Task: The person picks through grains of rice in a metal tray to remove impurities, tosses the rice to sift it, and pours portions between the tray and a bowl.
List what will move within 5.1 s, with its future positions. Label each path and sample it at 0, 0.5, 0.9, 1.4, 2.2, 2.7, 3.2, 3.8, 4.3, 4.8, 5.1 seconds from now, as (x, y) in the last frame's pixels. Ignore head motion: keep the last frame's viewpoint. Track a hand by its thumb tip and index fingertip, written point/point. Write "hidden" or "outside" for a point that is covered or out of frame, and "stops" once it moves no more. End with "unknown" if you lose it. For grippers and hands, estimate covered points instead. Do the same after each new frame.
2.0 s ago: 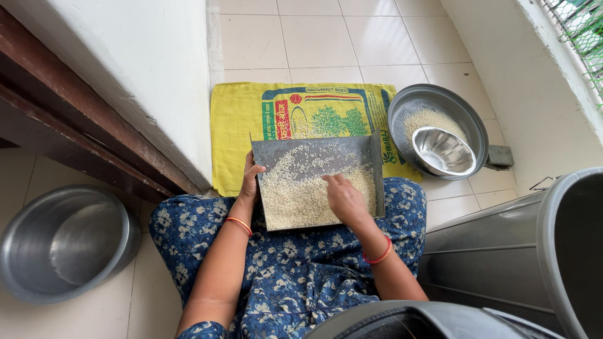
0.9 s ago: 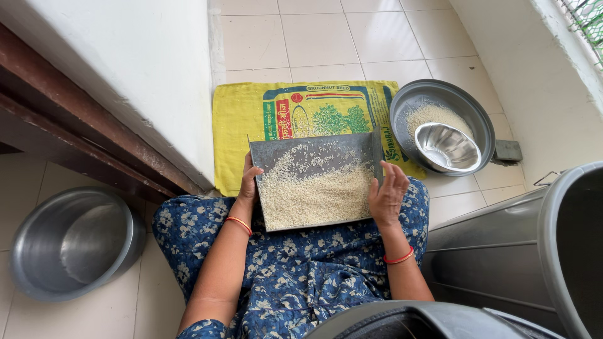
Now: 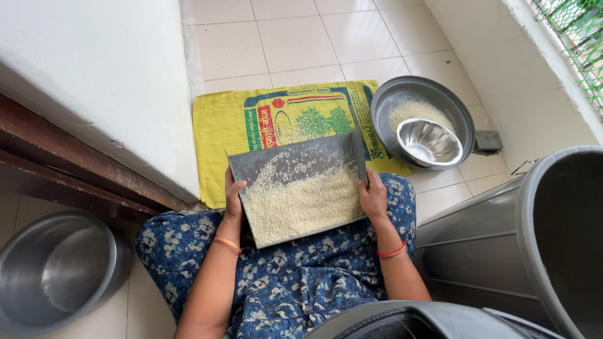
rectangular metal tray with rice: (299, 188) (270, 153) (273, 124) (274, 122) (294, 128) (279, 130) (293, 130) (294, 126) (300, 123) (282, 117) (318, 130)
left hand: (242, 182)/(240, 159) (216, 173)/(221, 164) (215, 140)/(230, 137) (219, 135)/(223, 138) (246, 137)/(243, 138) (229, 139)/(230, 143) (229, 137)/(232, 134) (233, 138)/(236, 135) (233, 133)/(237, 132) (223, 114)/(226, 114) (266, 127)/(268, 127)
right hand: (360, 181)/(365, 165) (330, 159)/(335, 139) (321, 127)/(327, 111) (319, 122)/(325, 109) (339, 135)/(344, 122) (326, 134)/(331, 120) (347, 123)/(347, 113) (351, 127)/(351, 114) (358, 122)/(359, 109) (331, 135)/(340, 115) (364, 134)/(359, 133)

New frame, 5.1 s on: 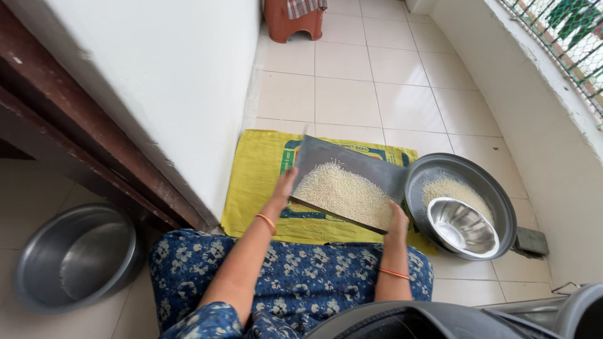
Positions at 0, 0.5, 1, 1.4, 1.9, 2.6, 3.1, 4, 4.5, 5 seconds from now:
rectangular metal tray with rice: (347, 184) (351, 190) (330, 192) (290, 184) (303, 186) (289, 187) (344, 217) (309, 257) stops
left hand: (297, 167)/(300, 167) (296, 175)/(297, 174) (274, 181)/(274, 178) (230, 174)/(237, 175) (246, 174)/(249, 174) (231, 175)/(242, 178) (279, 197)/(284, 195) (256, 215)/(261, 199) stops
right hand: (393, 202)/(388, 198) (395, 210)/(388, 211) (372, 214)/(372, 210) (338, 207)/(337, 195) (346, 206)/(349, 197) (340, 212)/(342, 199) (401, 243)/(397, 240) (337, 259)/(339, 245) (300, 231)/(303, 228) (300, 243)/(303, 242)

